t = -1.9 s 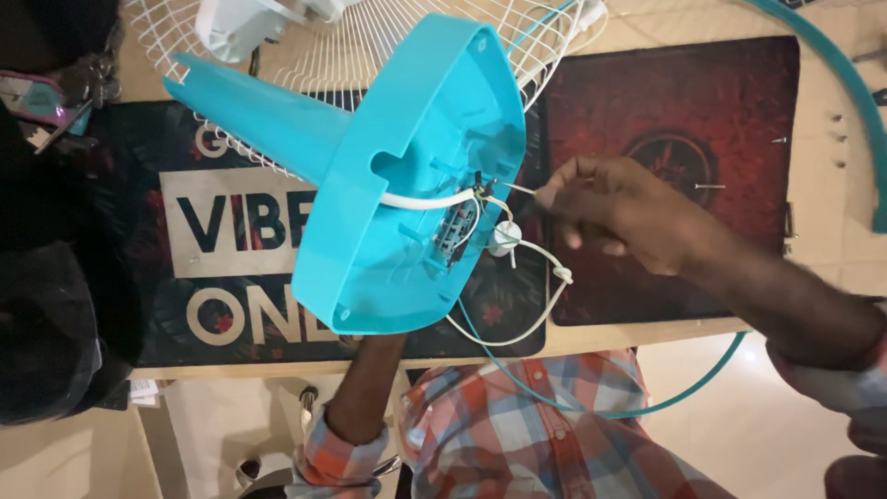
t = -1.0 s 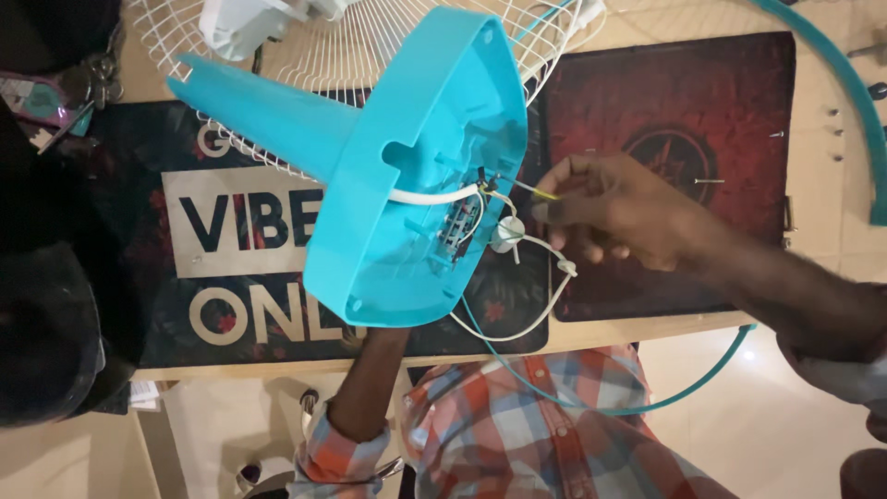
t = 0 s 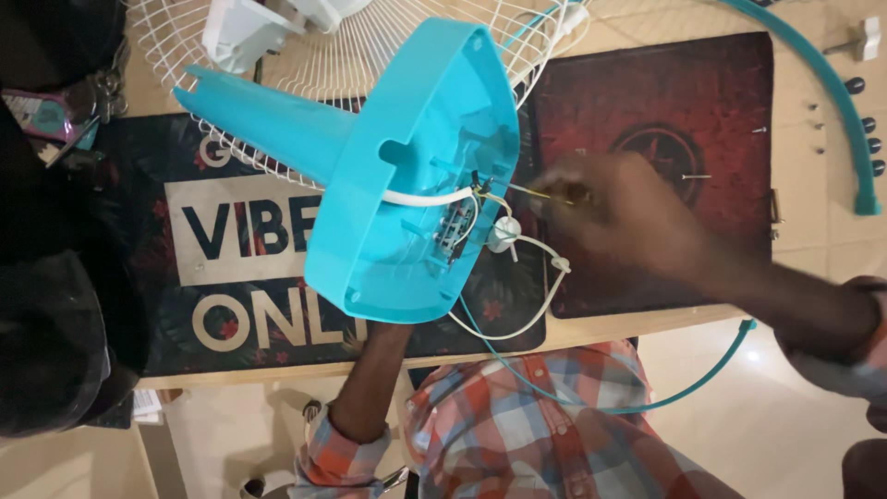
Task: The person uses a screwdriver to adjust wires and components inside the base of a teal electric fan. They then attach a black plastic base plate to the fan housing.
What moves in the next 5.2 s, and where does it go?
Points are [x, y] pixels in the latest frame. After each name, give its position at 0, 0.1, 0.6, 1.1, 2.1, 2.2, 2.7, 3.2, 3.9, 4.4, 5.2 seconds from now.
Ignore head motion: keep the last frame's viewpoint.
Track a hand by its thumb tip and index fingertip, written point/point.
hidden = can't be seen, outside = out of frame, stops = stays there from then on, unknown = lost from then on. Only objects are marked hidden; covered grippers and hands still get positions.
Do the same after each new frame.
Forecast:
teal fan base housing: [414, 177] [411, 180] [418, 179] [413, 182] [395, 171] [402, 177] [433, 169] [423, 185] [423, 190] [426, 190] [439, 170]
yellow-handled screwdriver: [553, 198] [552, 200] [552, 203] [552, 205] [541, 192] [544, 194] [550, 188] [544, 187] [546, 193] [547, 195] [495, 302]
left hand: [382, 251]/[402, 228] [381, 248]/[400, 227] [380, 251]/[403, 226] [376, 252]/[401, 228] [425, 261]/[360, 250] [424, 256]/[388, 237] [444, 282]/[430, 249] [446, 290]/[430, 256] [448, 292]/[443, 277] [448, 296]/[442, 278] [457, 276]/[442, 250]
right hand: [545, 211]/[539, 202] [545, 216]/[540, 194] [554, 200]/[533, 213] [552, 221]/[544, 194] [545, 220]/[540, 183] [546, 224]/[540, 184] [558, 215]/[557, 188] [558, 190]/[543, 196] [556, 220]/[545, 183] [551, 192]/[535, 209] [479, 315]/[481, 238]

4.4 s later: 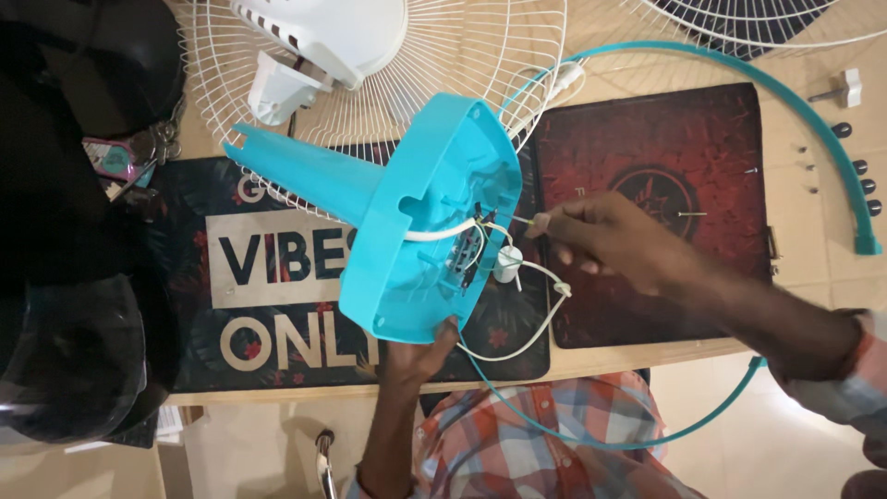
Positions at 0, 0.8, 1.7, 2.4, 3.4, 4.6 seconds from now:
teal fan base housing: [428, 222] [440, 203] [423, 210] [419, 216] [427, 227] [439, 227]
yellow-handled screwdriver: [541, 226] [494, 326] [547, 224] stops
left hand: [449, 322]/[444, 304] [458, 302]/[444, 278] [473, 272]/[417, 267] [472, 272]/[432, 264] [473, 303]/[451, 279] [432, 302]/[456, 286]
right hand: [544, 223]/[529, 239] [479, 339]/[480, 266] [545, 244]/[547, 211] [544, 238]/[541, 211] [544, 226]/[553, 220] [550, 225]/[541, 236]

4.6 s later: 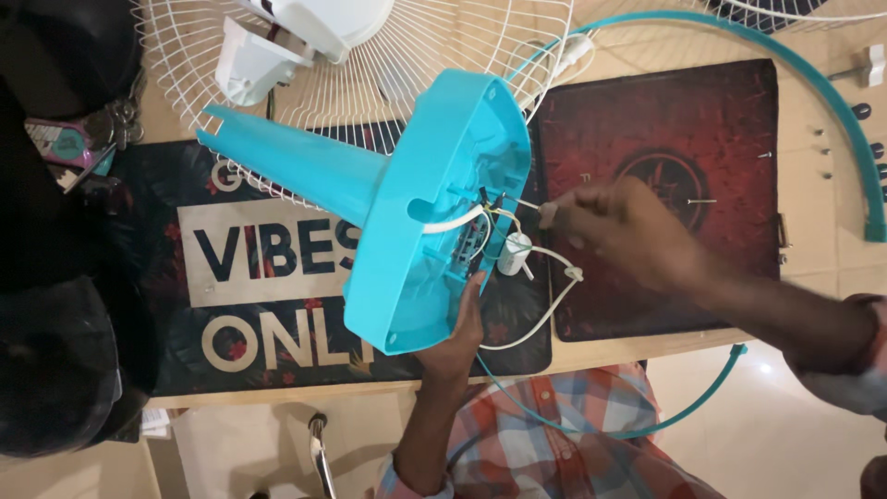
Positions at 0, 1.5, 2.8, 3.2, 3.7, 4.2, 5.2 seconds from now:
teal fan base housing: [434, 213] [427, 221] [422, 231] [421, 227] [426, 228] [426, 230] [438, 196]
yellow-handled screwdriver: [547, 211] [574, 214] [557, 173] [567, 192] [560, 201] [555, 199] [605, 256]
left hand: [429, 292]/[453, 275] [388, 244]/[392, 226] [384, 279]/[390, 262] [386, 264]/[391, 248] [396, 259]/[402, 243] [405, 267]/[413, 251] [309, 282]/[296, 260]
right hand: [556, 216]/[546, 226] [550, 229]/[565, 219] [550, 211]/[545, 222] [552, 226]/[549, 203] [569, 269]/[555, 200] [547, 229]/[547, 216] [620, 240]/[617, 208]

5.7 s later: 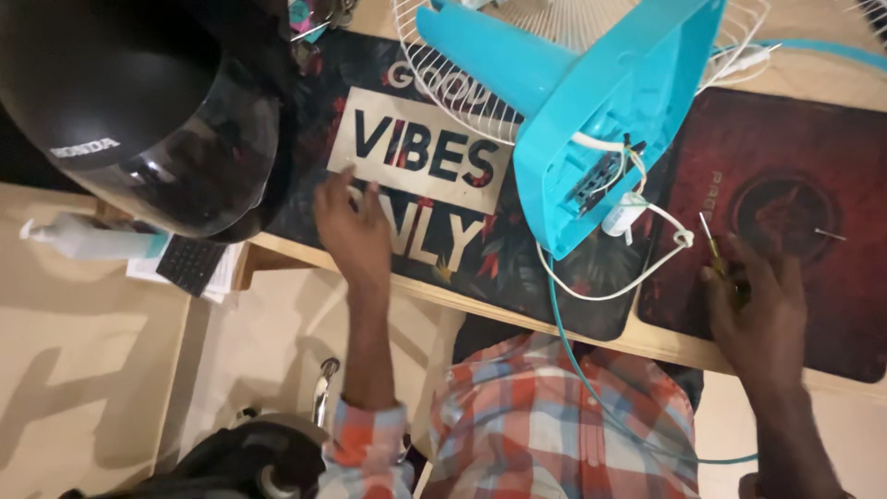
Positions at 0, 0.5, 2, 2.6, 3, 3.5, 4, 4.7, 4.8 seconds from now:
teal fan base housing: [607, 122] [607, 122] [591, 142] [591, 143] [592, 144] [592, 143] [595, 142] [588, 142] [586, 143]
yellow-handled screwdriver: [717, 254] [724, 260] [724, 260] [724, 260] [724, 260] [724, 260] [724, 260] [752, 266] [671, 269]
left hand: [378, 188]/[360, 168] [461, 264]/[463, 254] [560, 266]/[554, 235] [560, 266]/[555, 240] [558, 269]/[553, 241] [559, 267]/[551, 236] [558, 268]/[555, 237] [560, 260]/[547, 224] [562, 257]/[548, 223]
right hand: [714, 275]/[731, 244] [683, 317]/[712, 289] [578, 246]/[587, 230] [577, 246]/[584, 233] [575, 240]/[581, 240] [576, 245]/[586, 236] [574, 241]/[586, 232] [736, 287]/[739, 271] [686, 293]/[686, 273]

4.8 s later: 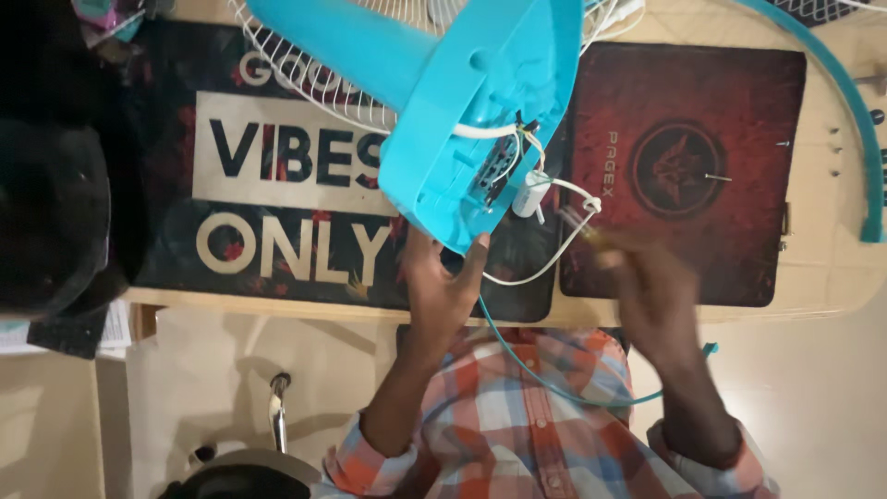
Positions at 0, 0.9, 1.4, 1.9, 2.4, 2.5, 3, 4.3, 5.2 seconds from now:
yellow-handled screwdriver: [593, 237] [535, 240] [532, 240] [529, 237] [534, 234] [532, 235] [537, 234] [536, 233] [551, 233]
left hand: [483, 237]/[461, 203] [484, 231]/[471, 215] [483, 233]/[473, 217] [482, 231]/[472, 219] [478, 219]/[473, 213] stops
right hand: [611, 252]/[608, 230] [538, 254]/[535, 223] [535, 252]/[531, 225] [536, 249]/[528, 234] [540, 256]/[544, 239] [542, 245]/[539, 236] [550, 260]/[543, 234] [541, 252]/[542, 231] [549, 253]/[541, 224]

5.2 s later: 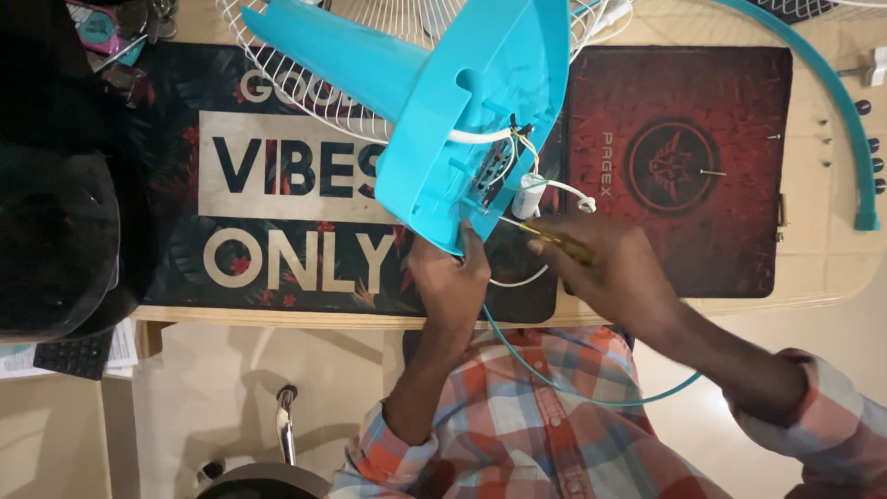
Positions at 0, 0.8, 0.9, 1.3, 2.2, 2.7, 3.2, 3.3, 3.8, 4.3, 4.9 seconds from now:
yellow-handled screwdriver: [541, 236] [529, 239] [530, 241] [527, 244] [523, 239] [529, 237] [518, 238] [520, 240] [540, 240] stops

